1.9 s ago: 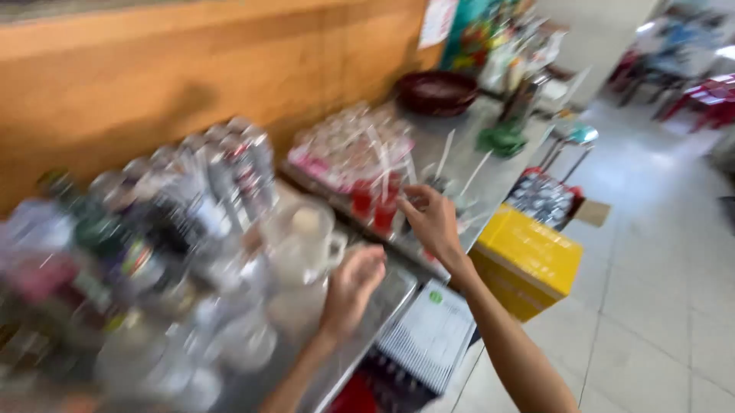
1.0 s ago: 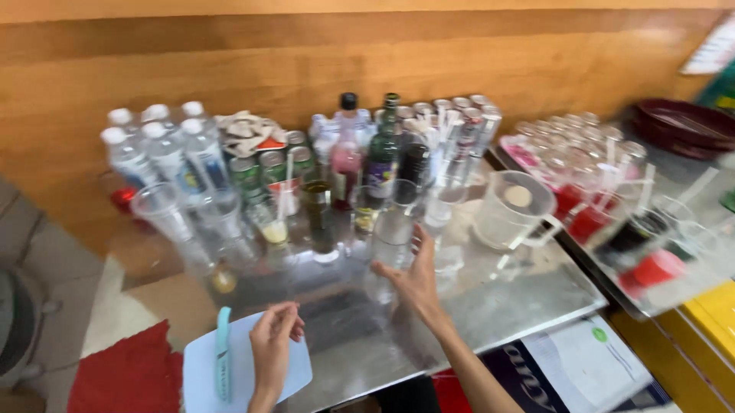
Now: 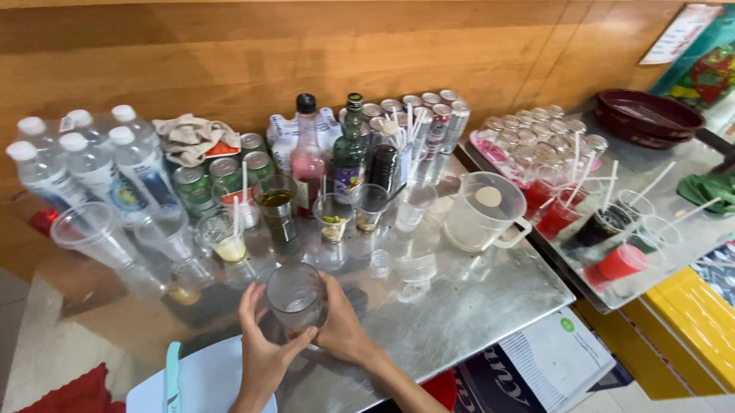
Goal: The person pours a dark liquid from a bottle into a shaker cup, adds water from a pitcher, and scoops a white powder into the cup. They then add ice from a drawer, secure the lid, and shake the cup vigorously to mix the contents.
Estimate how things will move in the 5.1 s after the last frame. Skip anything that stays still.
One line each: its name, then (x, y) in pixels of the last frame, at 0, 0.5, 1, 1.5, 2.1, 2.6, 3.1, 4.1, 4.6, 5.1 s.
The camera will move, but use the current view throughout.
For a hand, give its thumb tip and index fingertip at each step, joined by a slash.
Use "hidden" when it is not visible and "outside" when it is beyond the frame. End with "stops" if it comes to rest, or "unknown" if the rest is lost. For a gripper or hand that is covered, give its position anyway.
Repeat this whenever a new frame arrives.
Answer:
clear plastic shaker cup: (295, 298) (295, 297) (272, 304) (267, 304) stops
plastic bottle of dark liquid: (385, 164) (385, 164) (382, 162) (394, 144) (384, 216) (328, 364) (325, 368) (333, 399) (329, 392) (328, 397)
white bottle cap: (387, 127) (387, 127) (397, 113) (409, 97) (415, 165) (341, 342) (352, 337) (357, 362) (348, 354) (349, 359)
left hand: (311, 328)/(252, 283) (321, 313)/(280, 279) (304, 321)/(263, 293) (299, 319)/(245, 292) (308, 370)/(255, 334) (353, 375)/(319, 343) (326, 391)/(308, 352) outside/(343, 381) (344, 412)/(330, 376) outside/(345, 383)
right hand: (287, 333)/(314, 270) (381, 197)/(394, 174) (374, 132)/(393, 121) (397, 99)/(409, 97) (404, 167)/(404, 159) (317, 354)/(326, 337) (319, 340)/(356, 336) (330, 378)/(348, 361) (325, 357)/(363, 352) (326, 368)/(365, 356)

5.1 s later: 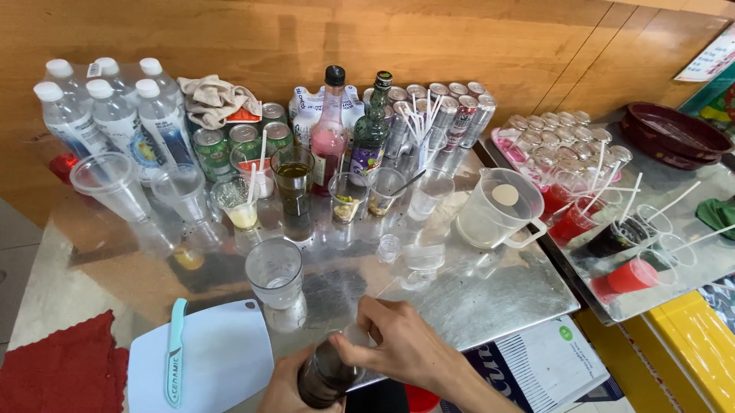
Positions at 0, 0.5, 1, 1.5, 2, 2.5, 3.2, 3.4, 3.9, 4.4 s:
clear plastic shaker cup: (274, 273) (274, 273) (274, 273) (274, 273) (274, 273) (274, 273) (291, 278) (297, 278) stops
plastic bottle of dark liquid: (327, 372) (328, 369) (314, 312) (330, 276) (366, 265) (363, 270) (357, 235) (351, 234) (375, 238) (377, 235)
white bottle cap: (355, 336) (354, 336) (374, 275) (363, 287) hidden hidden (359, 290) stops
left hand: (342, 388)/(347, 359) (352, 397)/(347, 355) (347, 328)/(325, 313) (370, 290)/(346, 272) (393, 296)/(361, 255) (308, 304)/(235, 288) (310, 284)/(283, 245) (315, 290)/(287, 244) (317, 295)/(289, 248) (320, 296)/(289, 248)
right hand: (334, 341)/(372, 335) (366, 351)/(344, 329) (363, 283)/(369, 269) (361, 298)/(366, 279) (333, 293)/(353, 245) (333, 277)/(359, 240) (334, 258)/(349, 214) (342, 264)/(347, 213) (351, 261)/(339, 214) (359, 255)/(339, 214)

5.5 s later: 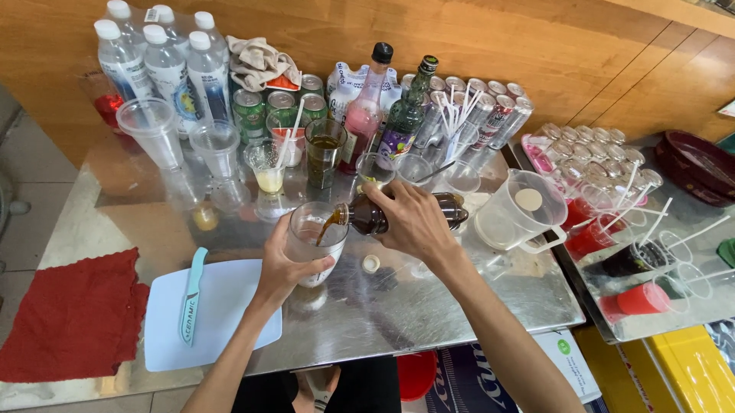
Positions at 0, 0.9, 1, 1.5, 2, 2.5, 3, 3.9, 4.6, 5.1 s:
clear plastic shaker cup: (316, 241) (314, 236) (313, 236) (313, 242) (318, 242) (320, 243) (319, 242) (315, 236) (318, 221) (318, 221)
plastic bottle of dark liquid: (402, 213) (378, 217) (379, 220) (376, 217) (401, 220) (405, 216) (404, 218) (378, 223) (395, 271) (359, 287)
left hand: (338, 264)/(312, 210) (336, 259)/(309, 207) (338, 260)/(308, 206) (328, 254)/(309, 211) (337, 257)/(315, 209) (340, 262)/(317, 212) (339, 261)/(315, 209) (333, 253)/(308, 205) (317, 263)/(254, 239) (372, 322)/(353, 283)
right hand: (378, 229)/(364, 185) (356, 242)/(371, 195) (355, 244)/(372, 198) (361, 244)/(373, 194) (375, 235)/(373, 189) (385, 227)/(372, 187) (381, 231)/(371, 189) (360, 248)/(374, 203) (370, 268)/(396, 239) (342, 309)/(359, 247)

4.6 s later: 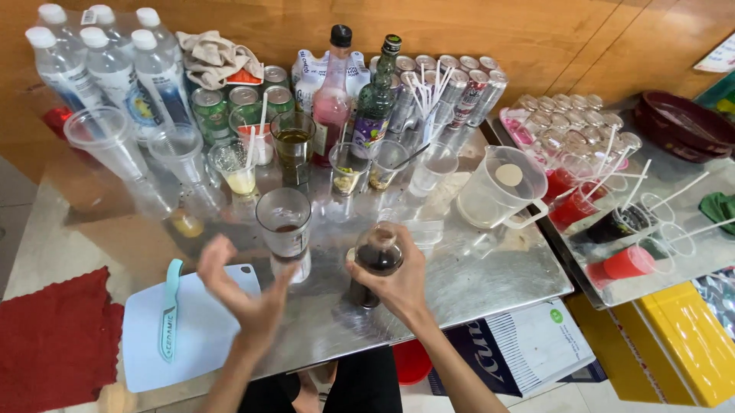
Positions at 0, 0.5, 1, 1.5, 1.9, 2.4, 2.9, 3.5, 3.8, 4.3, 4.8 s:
plastic bottle of dark liquid: (376, 264) (340, 284) (298, 274) (307, 268) (328, 258) (351, 264) (361, 280) (373, 294) (372, 288) (367, 275) (412, 184)
white bottle cap: (351, 256) (352, 255) (353, 254) (355, 255) (371, 195) (387, 221) (402, 248) (402, 246) (402, 245) (402, 244) hidden
left hand: (293, 265)/(222, 248) (359, 317)/(338, 280) (330, 299)/(314, 284) (337, 294)/(320, 273) (352, 288)/(335, 270) (351, 298)/(347, 271) (356, 314)/(357, 285) (366, 318)/(359, 281) (342, 307)/(346, 278) (364, 297)/(351, 263) (377, 246)/(352, 202)
right hand: (349, 264)/(375, 231) (322, 311)/(336, 243) (345, 251)/(361, 234) (354, 257)/(353, 247) (373, 197)/(376, 194) (392, 232)/(371, 216) (379, 231)/(426, 245) (407, 251)/(397, 243) (413, 250)/(396, 265) (398, 238)/(392, 234) (457, 116)/(472, 113)

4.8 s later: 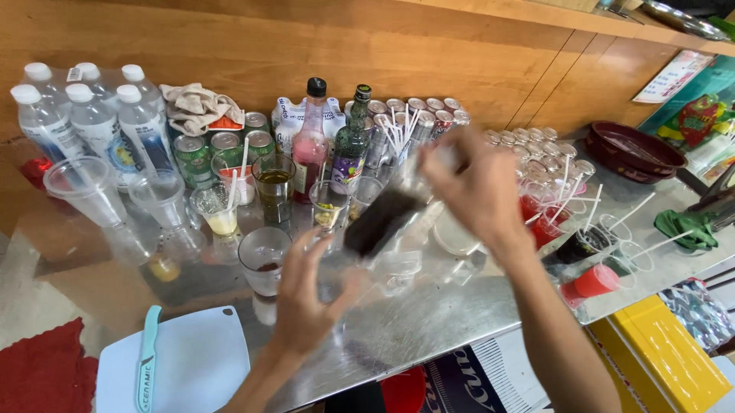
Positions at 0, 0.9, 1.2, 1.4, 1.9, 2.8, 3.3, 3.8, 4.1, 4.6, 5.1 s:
clear plastic shaker cup: (265, 260) (265, 260) (265, 260) (265, 260) (267, 258) (269, 264) (308, 261) (337, 253) (336, 251) (335, 251) (331, 267)
plastic bottle of dark liquid: (387, 217) (384, 145) (377, 160) (376, 163) (389, 151) stops
clear plastic pitcher: (457, 232) (457, 232) (457, 232) (457, 232) (457, 232) (457, 232) (457, 232) (457, 232) (478, 217) (493, 218) (399, 227)
left hand: (357, 277)/(332, 236) (279, 297)/(224, 264) (283, 290)/(227, 256) (284, 286)/(229, 251) (287, 275)/(232, 236) (296, 275)/(258, 236) (331, 276)/(301, 236) (354, 280)/(322, 223) (358, 277)/(326, 227) (361, 276)/(328, 231) (356, 293)/(333, 240)
right hand: (422, 155)/(435, 152) (412, 97)/(421, 106) (393, 121)/(398, 120) (392, 129)/(392, 132) (382, 102)/(400, 108) (338, 259)/(337, 270) (495, 250)/(477, 246) (523, 218)/(512, 240) (515, 222)/(494, 238) (539, 212)/(530, 232) (431, 182)/(442, 207)

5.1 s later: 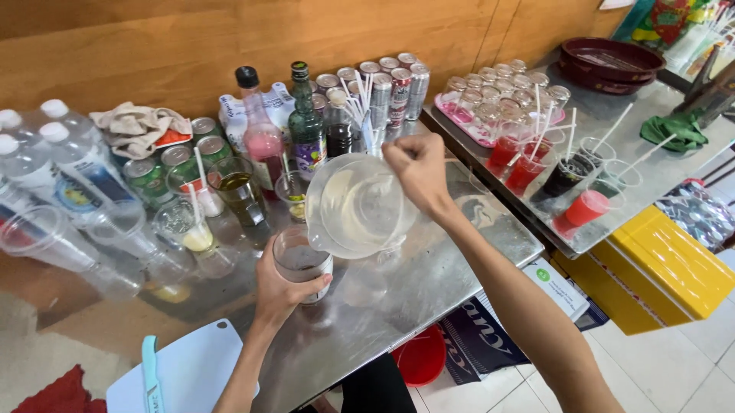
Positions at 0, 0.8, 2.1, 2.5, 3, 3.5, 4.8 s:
clear plastic shaker cup: (303, 262) (274, 275) (267, 275) (268, 275) (259, 262) (271, 263) (272, 272)
clear plastic pitcher: (359, 206) (301, 213) (298, 213) (299, 211) (337, 208) (447, 140) (447, 161)
left hand: (334, 281)/(301, 233) (304, 292)/(271, 243) (301, 290)/(264, 241) (303, 290)/(264, 241) (294, 278)/(250, 232) (304, 282)/(258, 239) (304, 287)/(260, 247)
right hand: (382, 151)/(398, 175) (303, 159)/(323, 177) (293, 157)/(311, 177) (292, 156)/(310, 176) (360, 156)/(359, 162) (500, 130)/(492, 146) (483, 164)/(479, 175)

